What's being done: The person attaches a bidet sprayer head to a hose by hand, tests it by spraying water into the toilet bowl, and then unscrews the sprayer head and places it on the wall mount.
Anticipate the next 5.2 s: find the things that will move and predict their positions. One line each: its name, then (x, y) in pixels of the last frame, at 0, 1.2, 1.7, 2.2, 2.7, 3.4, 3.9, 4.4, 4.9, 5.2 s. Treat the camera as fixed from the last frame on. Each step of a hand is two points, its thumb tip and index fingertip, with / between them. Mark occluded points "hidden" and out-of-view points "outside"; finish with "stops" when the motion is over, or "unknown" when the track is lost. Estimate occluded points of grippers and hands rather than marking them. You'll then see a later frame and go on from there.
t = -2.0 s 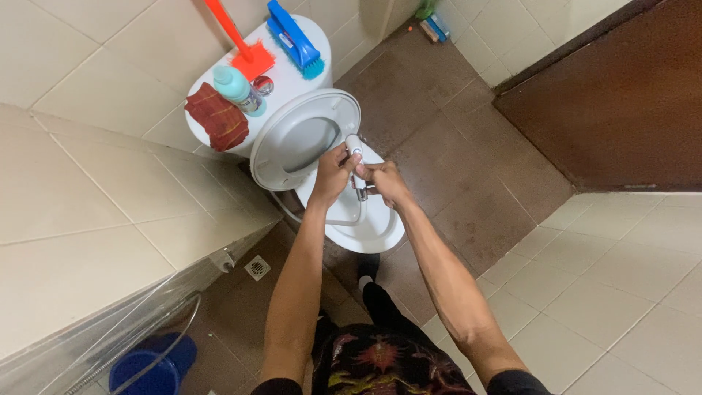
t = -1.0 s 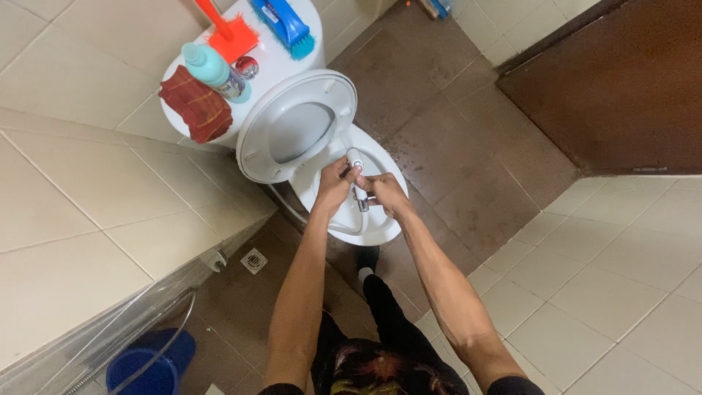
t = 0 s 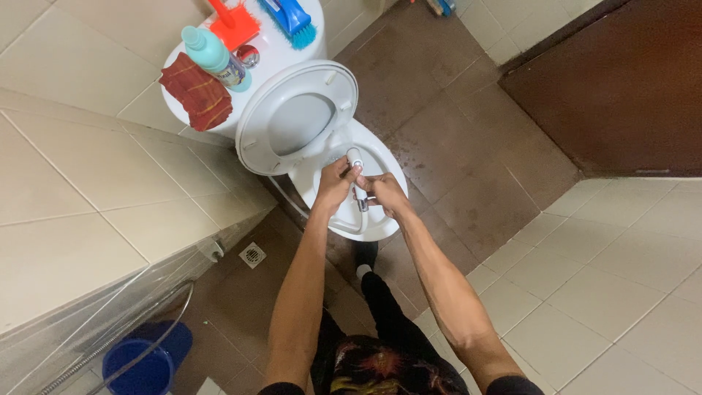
white bidet sprayer with hose: (359, 178) (348, 133) (328, 122) (326, 124) (323, 122) (289, 141) (266, 166) (259, 183) (262, 203) (272, 216)
left hand: (360, 167)/(360, 160) (348, 120)/(351, 117) (328, 109)/(329, 100) (326, 110)/(323, 97) (324, 109)/(326, 101) (286, 128)/(288, 120) (263, 154)/(259, 138) (256, 173)/(256, 160) (259, 193)/(256, 178) (269, 207)/(271, 195)
right hand: (357, 176)/(356, 183) (346, 131)/(344, 141) (327, 120)/(327, 128) (324, 122)/(325, 129) (322, 121)/(324, 129) (288, 140)/(290, 145) (261, 166)/(266, 170) (255, 183)/(263, 188) (259, 205)/(266, 210) (267, 217)/(272, 221)

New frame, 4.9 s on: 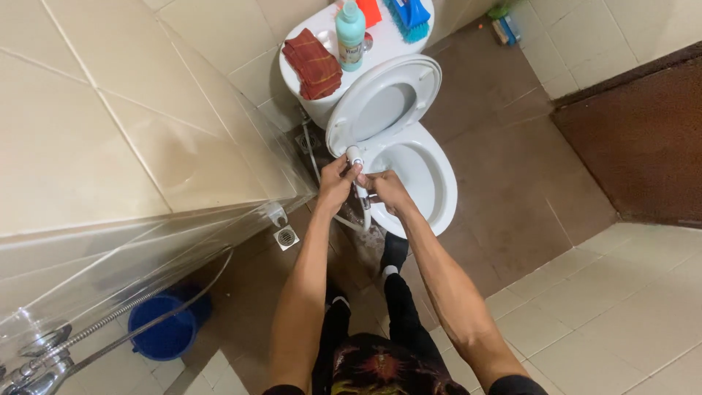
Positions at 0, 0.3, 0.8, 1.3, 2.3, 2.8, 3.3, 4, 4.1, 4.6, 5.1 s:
white bidet sprayer with hose: (359, 176) (361, 190) (368, 207) (374, 215) (366, 205) (366, 191) (375, 179) (397, 150) (401, 146) (417, 130) (430, 121)
left hand: (361, 165)/(356, 152) (362, 180)/(362, 171) (370, 198)/(369, 188) (377, 207)/(375, 196) (366, 195)/(364, 184) (366, 181)/(361, 169) (376, 167)/(373, 155) (400, 137)/(399, 126) (404, 135)/(404, 124) (422, 117)/(424, 109) (434, 109)/(434, 100)
right hand: (359, 175)/(358, 183) (360, 189)/(357, 195) (369, 205)/(366, 211) (374, 214)/(372, 218) (366, 204)/(364, 210) (366, 192)/(364, 197) (375, 178)/(371, 184) (398, 148)/(393, 154) (401, 144)/(395, 152) (418, 130)/(410, 136) (430, 119)/(423, 126)

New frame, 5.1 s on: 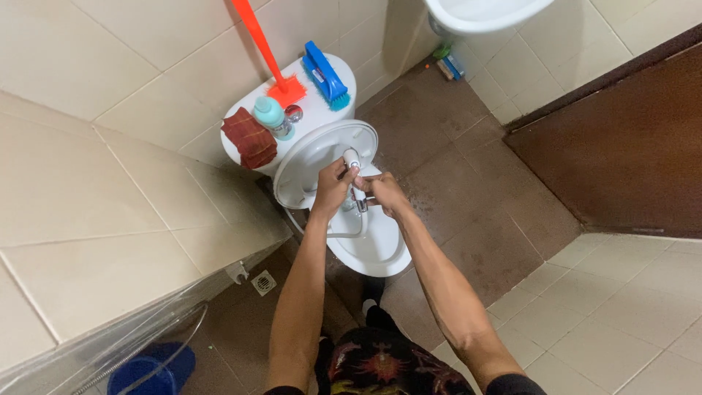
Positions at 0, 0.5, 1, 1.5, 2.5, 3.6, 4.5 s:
white bidet sprayer with hose: (356, 179) (362, 177) (375, 192) (376, 212) (376, 240) (380, 208) (365, 189)
left hand: (356, 169)/(357, 159) (364, 165)/(363, 155) (376, 181)/(376, 173) (379, 203)/(379, 195) (378, 232)/(379, 222) (383, 198)/(385, 195) (364, 178)/(366, 173)
right hand: (356, 178)/(353, 183) (363, 175)/(360, 181) (374, 190)/(371, 195) (376, 211)/(372, 216) (375, 238)/(372, 243) (380, 206)/(376, 211) (364, 186)/(361, 191)

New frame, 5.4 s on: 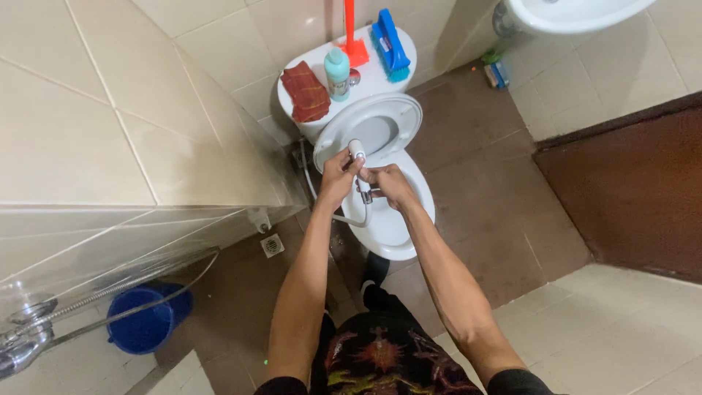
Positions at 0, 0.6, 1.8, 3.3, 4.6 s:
white bidet sprayer with hose: (361, 170) (338, 186) (335, 248) (342, 292) (355, 339)
left hand: (362, 160)/(360, 149) (340, 176)/(337, 164) (338, 240)/(339, 229) (347, 283)/(350, 270) (361, 336)/(365, 328)
right hand: (362, 170)/(359, 175) (337, 185)/(337, 190) (336, 249)/(332, 255) (344, 293)/(337, 303) (357, 340)/(347, 341)

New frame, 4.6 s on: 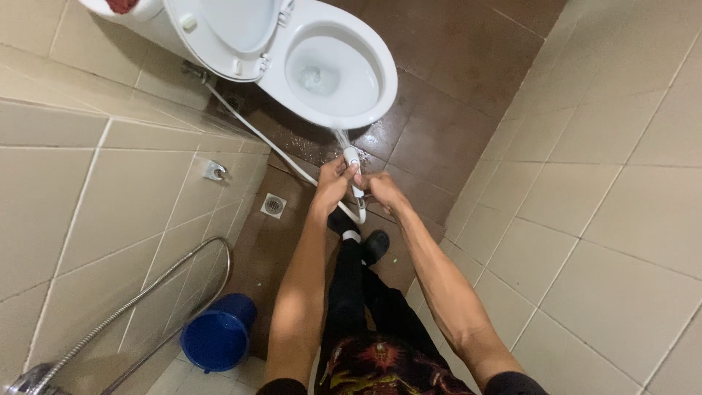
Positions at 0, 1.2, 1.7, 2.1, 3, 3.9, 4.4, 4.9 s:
white bidet sprayer with hose: (355, 177) (388, 139) (387, 121) (381, 96) (368, 42) (337, 30) (334, 40) (347, 56)
left hand: (356, 167)/(357, 160) (395, 125)/(396, 123) (395, 105)/(396, 107) (387, 79)/(389, 79) (369, 23)/(372, 24) (332, 12)/(337, 12) (330, 22)/(333, 22) (347, 37)/(350, 39)
right hand: (356, 175)/(354, 186) (389, 135)/(384, 150) (391, 118)/(385, 129) (384, 91)/(380, 106) (368, 33)/(366, 44) (334, 20)/(336, 41) (331, 31)/(335, 51) (347, 46)/(347, 63)

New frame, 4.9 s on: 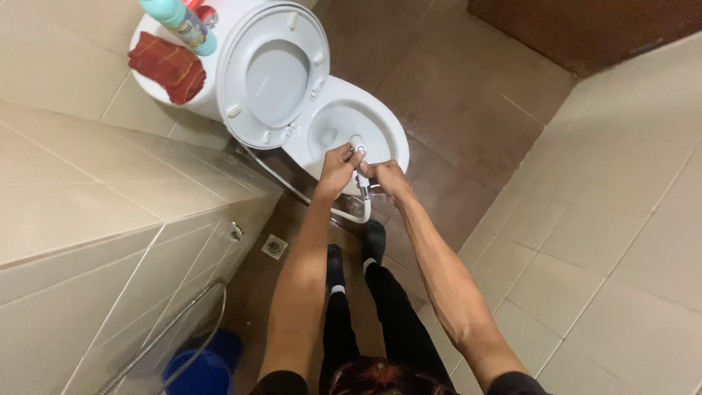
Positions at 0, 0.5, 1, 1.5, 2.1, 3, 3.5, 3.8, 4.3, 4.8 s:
white bidet sprayer with hose: (361, 167) (365, 199) (372, 224) (377, 239) (381, 258) (364, 261) (348, 250) (345, 242) (331, 225) (318, 244)
left hand: (363, 152)/(365, 151) (371, 188)/(374, 185) (377, 212)/(380, 210) (383, 228)/(385, 225) (387, 246)/(389, 239) (365, 247)/(367, 239) (347, 238)/(350, 231) (345, 229)/(348, 224) (340, 229)/(330, 206) (327, 262)/(306, 228)
right hand: (361, 161)/(360, 171) (366, 197)/(365, 203) (373, 222)/(370, 227) (378, 235)/(375, 245) (383, 256)/(379, 263) (366, 259)/(366, 268) (349, 250)/(350, 256) (345, 240)/(346, 249) (343, 228)/(339, 218) (337, 239)/(326, 226)

